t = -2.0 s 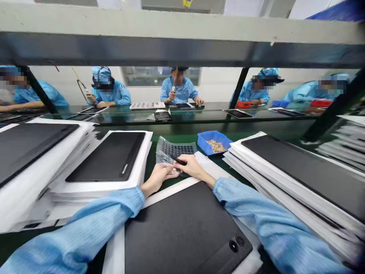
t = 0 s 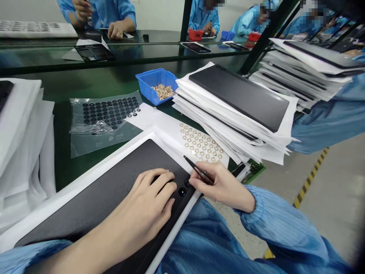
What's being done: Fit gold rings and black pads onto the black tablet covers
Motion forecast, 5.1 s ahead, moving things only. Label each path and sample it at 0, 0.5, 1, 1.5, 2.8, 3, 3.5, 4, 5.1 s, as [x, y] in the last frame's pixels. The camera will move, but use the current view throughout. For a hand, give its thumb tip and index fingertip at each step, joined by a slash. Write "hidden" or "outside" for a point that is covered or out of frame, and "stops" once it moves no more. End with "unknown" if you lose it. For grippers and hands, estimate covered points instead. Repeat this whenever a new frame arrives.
black tweezers: [198, 170] [227, 164] [217, 164] [217, 164] [219, 169] [218, 166] [215, 164] [218, 164] [219, 164]
left hand: [171, 195]/[179, 191] [163, 197]/[188, 187] [164, 196]/[189, 186] [165, 197]/[188, 186] [164, 196]/[188, 186] [164, 196]/[189, 186] [164, 197]/[188, 186] [164, 197]/[190, 185] [166, 199]/[184, 192]
right hand: [190, 181]/[198, 185] [220, 151]/[207, 176] [202, 170]/[200, 170] [201, 171]/[200, 172] [198, 172]/[200, 174] [197, 171]/[198, 174] [199, 168]/[200, 174] [198, 172]/[200, 170] [201, 173]/[201, 170]

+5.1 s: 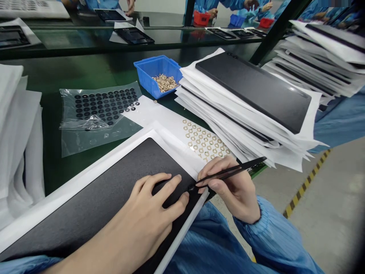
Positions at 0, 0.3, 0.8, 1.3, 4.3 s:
black tweezers: [230, 171] [237, 155] [135, 107] [145, 108] [210, 128]
black round pad: [192, 187] [191, 180] [126, 125] hidden hidden
left hand: [167, 206]/[187, 198] [167, 208]/[189, 198] [173, 216]/[186, 201] [138, 171]/[146, 158] unknown
right hand: [207, 179]/[208, 176] [207, 160]/[207, 163] [123, 115]/[130, 117] [137, 112]/[146, 121] [198, 127]/[203, 132]

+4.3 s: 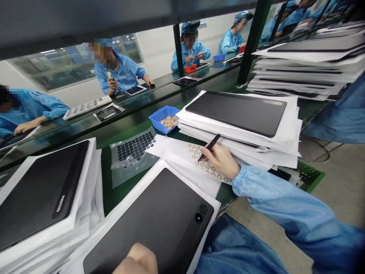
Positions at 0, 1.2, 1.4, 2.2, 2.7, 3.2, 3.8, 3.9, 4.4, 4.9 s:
black tweezers: [209, 148] [222, 179] [222, 181] [222, 180] [223, 180] [222, 181] [222, 181] [222, 181] [226, 182] [225, 186]
right hand: [199, 149]/[204, 152] [212, 180]/[214, 189] [214, 182]/[215, 189] [212, 181]/[214, 190] [212, 180]/[215, 188] [211, 180]/[214, 190] [211, 181]/[215, 190] [211, 181]/[215, 190] [215, 183]/[216, 187] [215, 186]/[215, 191]

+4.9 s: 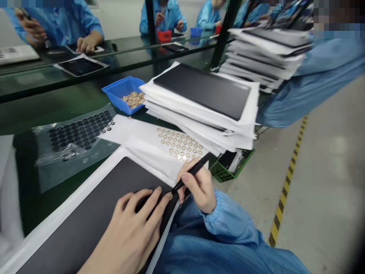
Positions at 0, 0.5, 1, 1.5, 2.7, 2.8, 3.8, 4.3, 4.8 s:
black tweezers: [192, 172] [195, 175] [194, 177] [199, 180] [70, 117] [59, 129] [83, 129] [72, 148] [77, 146]
clear plastic sheet of black pads: [77, 141] [77, 141] [77, 141] [77, 141] [77, 141] [77, 141] [78, 138] [80, 134] [82, 133]
left hand: [155, 214]/[170, 197] [154, 214]/[169, 197] [154, 215]/[171, 196] [154, 213]/[167, 196] [78, 171]/[81, 162] [58, 166]/[55, 157] [62, 149]/[70, 149] [65, 149]/[72, 149] [68, 149]/[73, 148]
right hand: [182, 174]/[182, 178] [181, 181]/[185, 181] [187, 176]/[185, 181] [185, 183]/[185, 188] [61, 125]/[70, 124] [54, 142]/[66, 138] [70, 135]/[71, 128] [62, 155]/[68, 150] [65, 152]/[67, 147]

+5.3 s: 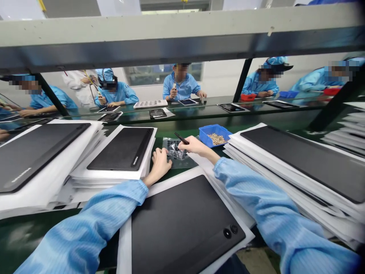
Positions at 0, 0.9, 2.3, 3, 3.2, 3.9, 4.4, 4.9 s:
black tweezers: [182, 140] [246, 217] [248, 211] [243, 208] [242, 209] [243, 199] [244, 192] [278, 193]
black tablet cover with white foam sheet: [182, 227] [182, 227] [179, 229] [178, 227] [179, 226] [202, 213] [122, 138] [124, 145]
left hand: [172, 156]/[168, 151] [214, 216]/[220, 216] [193, 183]/[191, 175] [191, 181]/[186, 171] [191, 179]/[186, 171] [191, 173]/[182, 177] [109, 121]/[107, 128] [154, 137]/[149, 132]
right hand: [178, 148]/[181, 151] [241, 229]/[243, 234] [240, 213]/[245, 225] [235, 216]/[238, 226] [235, 212]/[241, 226] unknown

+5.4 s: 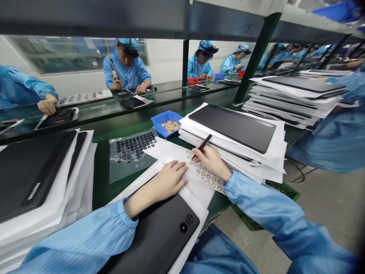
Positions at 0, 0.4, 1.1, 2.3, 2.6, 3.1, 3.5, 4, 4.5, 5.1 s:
black tweezers: [202, 146] [202, 147] [209, 190] [212, 191] [215, 194] [219, 198] [217, 194] [171, 110] [127, 142] [134, 144]
left hand: [188, 179]/[190, 169] [187, 179]/[190, 170] [174, 235]/[184, 225] [180, 238]/[191, 224] [180, 238]/[192, 220] [180, 235]/[190, 221] [180, 230]/[185, 215] [179, 233]/[183, 219] [115, 164]/[108, 157] [113, 158]/[113, 157]
right hand: [192, 148]/[194, 152] [191, 149]/[195, 153] [196, 192]/[200, 202] [197, 200]/[198, 205] [202, 202]/[199, 202] [200, 209]/[199, 205] [206, 200]/[204, 202] [169, 115]/[166, 114] [125, 148]/[132, 148] [128, 149]/[130, 147]

